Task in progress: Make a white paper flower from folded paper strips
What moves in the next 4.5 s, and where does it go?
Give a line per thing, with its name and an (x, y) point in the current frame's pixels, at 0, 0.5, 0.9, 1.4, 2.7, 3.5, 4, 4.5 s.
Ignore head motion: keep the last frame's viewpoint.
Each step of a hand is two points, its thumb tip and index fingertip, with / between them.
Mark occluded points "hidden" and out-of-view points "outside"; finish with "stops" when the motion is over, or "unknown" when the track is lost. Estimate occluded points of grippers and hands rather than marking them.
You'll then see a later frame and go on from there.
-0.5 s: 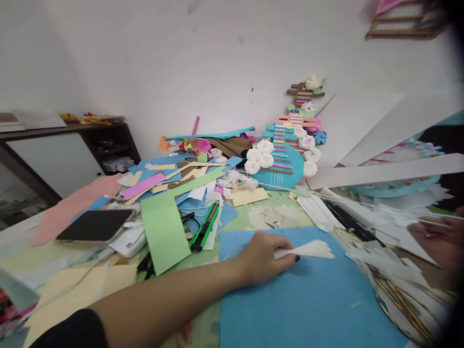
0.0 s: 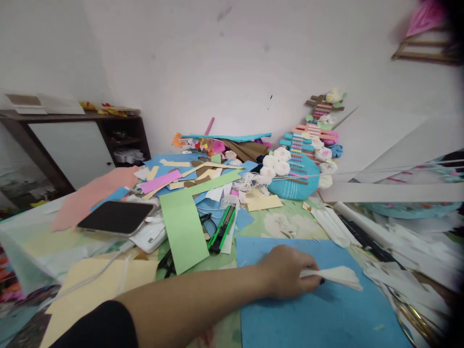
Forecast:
pleated white paper strip: (330, 276) (331, 277) (323, 277) hidden (327, 258) (315, 236) (282, 217) (283, 216)

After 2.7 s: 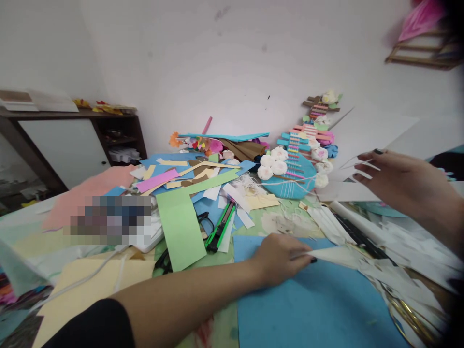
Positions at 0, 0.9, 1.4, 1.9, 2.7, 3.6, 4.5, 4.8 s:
pleated white paper strip: (323, 255) (311, 234) (279, 216) (280, 215) (308, 239) (319, 262) (338, 292) (335, 291)
thin white string: (319, 175) hidden hidden hidden (374, 243) (392, 250) (339, 261) (340, 261)
left hand: (312, 259)/(315, 258) (301, 239)/(304, 238) (275, 221)/(274, 227) (276, 219)/(277, 224) (299, 242)/(307, 243) (303, 256)/(312, 257) (327, 311)/(333, 306) (332, 306)/(332, 304)

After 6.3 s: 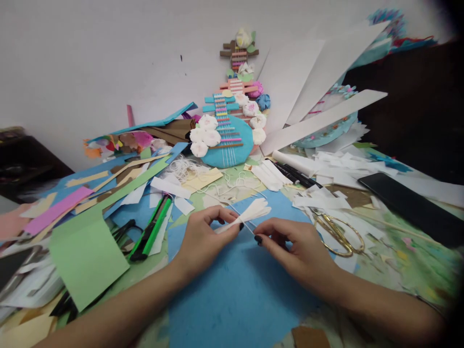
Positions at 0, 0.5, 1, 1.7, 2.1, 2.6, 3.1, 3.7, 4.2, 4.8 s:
pleated white paper strip: (244, 217) (239, 219) (239, 221) (244, 223) (245, 223) (242, 223) (245, 223) (244, 222) (245, 224) (260, 249)
thin white string: (246, 225) (249, 227) (246, 229) (251, 234) (249, 237) (249, 235) (256, 232) (256, 231) (254, 233) (256, 261)
left hand: (240, 225)/(235, 227) (241, 222)/(236, 225) (243, 225)/(236, 228) (249, 231)/(240, 229) (249, 230)/(239, 229) (244, 229)/(237, 228) (250, 229)/(241, 229) (249, 227)/(242, 227) (249, 229)/(240, 229) (256, 261)/(247, 253)
right hand: (261, 238)/(255, 242) (261, 234)/(255, 237) (261, 239)/(246, 237) (266, 239)/(245, 231) (266, 244)/(244, 237) (271, 240)/(250, 235) (253, 242)/(253, 244) (261, 246)/(266, 251) (255, 251)/(259, 256) (259, 241)/(269, 248)

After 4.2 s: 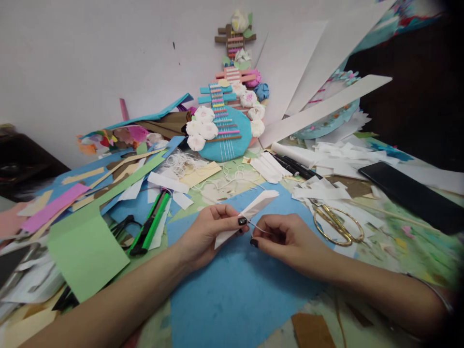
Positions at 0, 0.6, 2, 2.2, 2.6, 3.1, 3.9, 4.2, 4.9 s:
pleated white paper strip: (244, 217) (259, 240) (248, 216) (248, 213) (249, 213) (243, 209) (263, 264) (244, 214) (249, 214)
thin white string: (254, 225) (256, 252) (256, 223) (253, 221) (246, 225) (249, 223) (257, 245) (255, 219) (242, 229)
left hand: (248, 221)/(239, 222) (255, 252)/(246, 244) (239, 228)/(242, 234) (238, 227)/(246, 221) (237, 225)/(247, 222) (244, 218)/(238, 213) (255, 269)/(257, 262) (231, 224)/(239, 223) (240, 224)/(249, 218)
right hand: (255, 243)/(259, 247) (258, 232)/(269, 239) (272, 228)/(265, 232) (266, 232)/(257, 237) (264, 238)/(241, 230) (260, 234)/(250, 239) (259, 236)/(274, 240) (269, 223)/(270, 230) (270, 245)/(239, 239)

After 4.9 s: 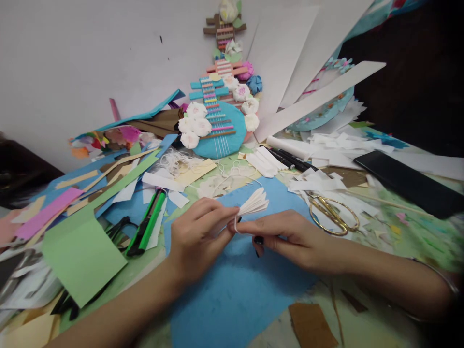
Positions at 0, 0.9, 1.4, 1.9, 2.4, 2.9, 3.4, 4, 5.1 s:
pleated white paper strip: (244, 209) (240, 211) (239, 219) (237, 220) (236, 222) (247, 223) (249, 225) (248, 226) (236, 220)
thin white string: (236, 224) (244, 215) (248, 220) (247, 221) (249, 222) (251, 221) (258, 214) (255, 221) (245, 219)
left hand: (234, 220)/(243, 213) (241, 212)/(238, 206) (244, 217)/(243, 211) (245, 213)/(243, 212) (244, 215)/(245, 212) (248, 216)/(247, 213) (248, 217)/(247, 214) (247, 216)/(244, 215) (247, 210)/(239, 205)
right hand: (265, 238)/(233, 235) (257, 221)/(243, 208) (260, 224)/(255, 236) (260, 228)/(255, 239) (264, 227)/(265, 242) (261, 215)/(269, 229) (257, 217)/(253, 222) (261, 223)/(253, 227) (258, 222)/(250, 226)

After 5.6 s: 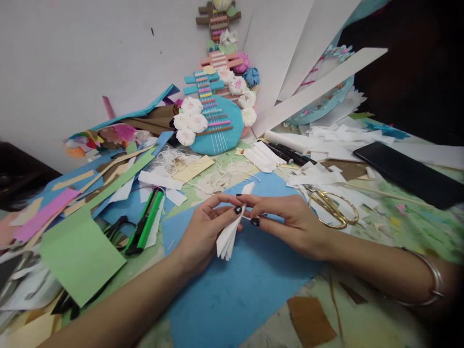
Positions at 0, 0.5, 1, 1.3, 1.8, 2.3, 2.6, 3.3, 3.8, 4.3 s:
pleated white paper strip: (236, 218) (239, 222) (243, 221) (244, 223) (245, 226) (247, 222) (246, 228) (237, 217) (230, 203) (236, 208)
thin white string: (246, 217) (249, 216) (252, 216) (254, 216) (258, 224) (259, 222) (259, 229) (251, 216) (241, 208) (252, 189)
left hand: (246, 209)/(240, 204) (244, 224)/(245, 213) (247, 229)/(249, 205) (248, 231)/(250, 214) (249, 235)/(250, 221) (251, 231)/(252, 218) (248, 239)/(251, 226) (242, 216)/(241, 210) (235, 204)/(231, 197) (241, 208)/(236, 200)
right hand: (257, 221)/(245, 227) (262, 218)/(252, 227) (266, 217)/(259, 227) (266, 215)/(259, 226) (261, 213)/(253, 217) (263, 200)/(259, 209) (264, 206)/(254, 211) (272, 202)/(257, 201) (253, 222)/(245, 233) (254, 212)/(245, 178)

